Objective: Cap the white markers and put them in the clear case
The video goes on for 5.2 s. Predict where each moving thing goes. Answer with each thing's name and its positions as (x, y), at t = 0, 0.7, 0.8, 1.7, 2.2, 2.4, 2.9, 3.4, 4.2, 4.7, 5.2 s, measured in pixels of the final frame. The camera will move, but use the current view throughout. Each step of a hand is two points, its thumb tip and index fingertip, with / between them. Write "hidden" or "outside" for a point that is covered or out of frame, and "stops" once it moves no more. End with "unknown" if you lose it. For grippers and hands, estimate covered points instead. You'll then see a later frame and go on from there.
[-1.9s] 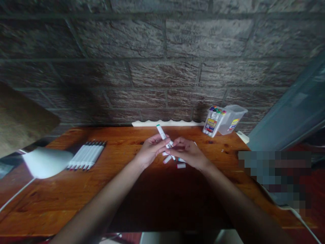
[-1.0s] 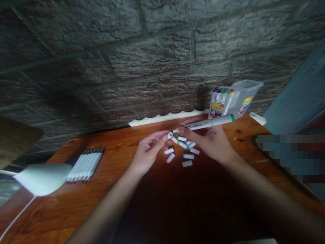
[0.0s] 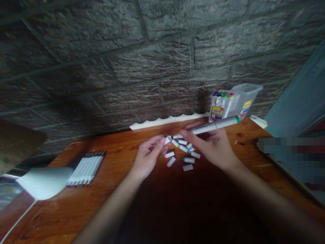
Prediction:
white marker with green end: (209, 127) (196, 134) (194, 134) (171, 160) (172, 163) (170, 155) (196, 117) (239, 71) (226, 92) hidden hidden
white cap with green end: (168, 140) (169, 144) (167, 143) (147, 162) (149, 166) (148, 154) (190, 135) hidden hidden hidden hidden
left hand: (165, 140)/(170, 144) (174, 148)/(170, 140) (172, 147)/(169, 139) (139, 125)/(159, 131) (142, 128)/(160, 137) (136, 126)/(153, 131) (153, 133)/(153, 144) (155, 135)/(155, 146) (157, 135)/(156, 146) (164, 142)/(164, 150) (137, 140)/(126, 133)
right hand: (182, 133)/(183, 131) (185, 130)/(188, 131) (185, 130)/(187, 130) (167, 160)/(166, 163) (166, 168)/(165, 167) (168, 158)/(167, 158) (198, 116)/(199, 117) (237, 68)/(241, 65) (228, 86)/(225, 90) (192, 133)/(193, 138) (198, 129)/(202, 140)

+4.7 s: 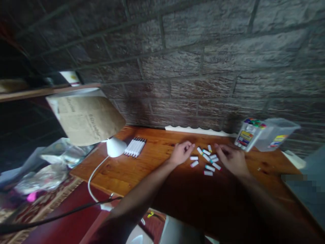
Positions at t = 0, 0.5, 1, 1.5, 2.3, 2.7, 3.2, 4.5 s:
bunch of uncapped white markers: (135, 147) (135, 147) hidden hidden (190, 144) (189, 140) stops
white marker with red tip: hidden hidden hidden hidden hidden hidden (205, 147) (234, 148)
left hand: (194, 146)/(191, 153) (173, 139)/(165, 132) unknown
right hand: (219, 147)/(218, 151) (225, 145)/(225, 155) (225, 144)/(224, 155) (226, 143)/(220, 148) (223, 144)/(219, 151) (222, 146)/(218, 152) (217, 148)/(216, 157) (237, 138)/(233, 143)

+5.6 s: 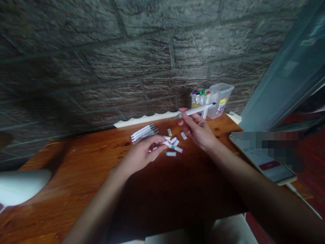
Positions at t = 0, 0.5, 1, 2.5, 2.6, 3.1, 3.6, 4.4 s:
white marker with red tip: (196, 110) (195, 127) (189, 134) (185, 122) (191, 117) (189, 127) (198, 121) (199, 122)
white cap with red end: (166, 142) (160, 136) (160, 135) (165, 137) stops
left hand: (166, 149)/(168, 144) (162, 141)/(163, 136) (163, 141)/(165, 133) (168, 145)/(168, 136) (166, 142)/(166, 138) (167, 144)/(171, 139) stops
right hand: (184, 117)/(180, 113) (175, 128)/(174, 127) (172, 134)/(171, 128) (173, 128)/(174, 126) (176, 122)/(176, 123) (170, 136)/(168, 135) (182, 123)/(181, 120) (180, 126)/(180, 123)

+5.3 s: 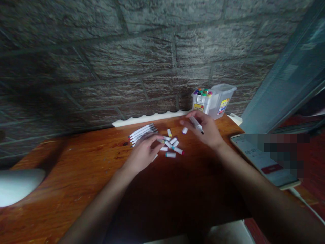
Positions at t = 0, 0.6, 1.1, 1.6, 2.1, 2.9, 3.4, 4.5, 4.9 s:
white marker with red tip: (196, 123) (190, 126) (190, 120) (182, 130) (176, 126) (164, 124) (165, 129) (169, 134) (173, 142)
white cap with red end: (165, 138) (162, 140) (162, 139) (162, 141) (159, 139) (153, 136) (152, 137) (154, 139) (159, 144)
white cap with red end: (179, 150) (179, 150) (179, 150) (179, 150) (179, 150) (177, 151) (189, 120) (187, 127) (186, 140)
white cap with purple end: (185, 130) (187, 138) stops
left hand: (165, 145)/(167, 140) (164, 143)/(166, 140) (165, 143)/(164, 137) (165, 144)/(165, 139) (164, 142)/(162, 137) (159, 136)/(158, 130) (158, 138)/(158, 131) (161, 141)/(162, 134) (164, 147)/(166, 144)
right hand: (181, 126)/(185, 121) (183, 125)/(184, 122) (174, 128)/(176, 128) (168, 139)/(168, 137) (172, 130)/(172, 135) (179, 155)/(181, 155) (193, 120)/(190, 121) (188, 126)/(185, 131) (179, 131)/(187, 145)

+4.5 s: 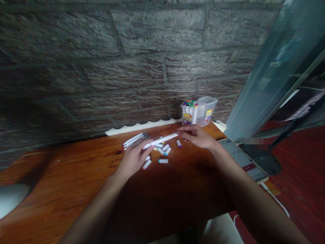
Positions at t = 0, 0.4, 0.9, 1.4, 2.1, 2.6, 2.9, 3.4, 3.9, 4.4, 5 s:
white marker with red tip: (161, 140) (164, 148) (172, 155) (171, 159) (157, 138) (153, 147) (150, 159) (159, 143) (169, 130) (175, 131) (201, 89)
white cap with red end: (147, 146) (152, 150) (160, 158) (162, 161) (144, 143) (134, 139) (143, 144) (157, 127) (168, 114) (182, 118) (210, 81)
white cap with red end: (176, 134) (176, 145) (185, 151) (182, 157) (169, 135) (171, 155) (158, 177) (161, 162) (169, 146) (168, 145) (192, 96)
left hand: (154, 148)/(155, 140) (157, 152)/(158, 150) (166, 159)/(165, 160) (168, 164)/(164, 162) (153, 144)/(152, 139) (139, 135)/(140, 151) (144, 137)/(147, 148) (149, 140)/(153, 145) (145, 141)/(148, 161) (146, 142)/(153, 155) (149, 144)/(154, 156)
right hand: (177, 133)/(176, 137) (170, 137)/(178, 150) (184, 117)/(173, 134) (174, 128)/(174, 145) (170, 132)/(170, 136) (160, 150)/(161, 157) (153, 175)/(149, 172) (156, 156)/(153, 157) (167, 134)/(168, 138) (174, 126)/(177, 129) (202, 87)/(204, 89)

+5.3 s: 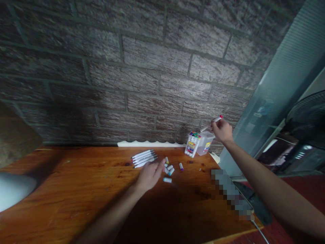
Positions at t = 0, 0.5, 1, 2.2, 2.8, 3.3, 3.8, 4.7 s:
white marker with red tip: (211, 124) (199, 131) (197, 135) hidden hidden hidden hidden hidden
white cap with red end: (219, 118) (200, 128) hidden hidden hidden hidden hidden hidden
white marker with teal tip: hidden hidden hidden (155, 164) (161, 160) (172, 161) (173, 165) (161, 152)
left hand: (164, 161)/(165, 173) (165, 161)/(165, 174) (166, 163)/(165, 174) (154, 165)/(154, 164) (162, 162)/(161, 159) (170, 167)/(169, 164) (170, 168)/(170, 165) (165, 158)/(164, 154)
right hand: (211, 123)/(212, 125) (199, 132)/(199, 129) (201, 131)/(198, 131) (181, 153)/(183, 163) (175, 158)/(172, 161) (177, 159)/(172, 159) (178, 157)/(173, 161) (172, 175)/(171, 174)

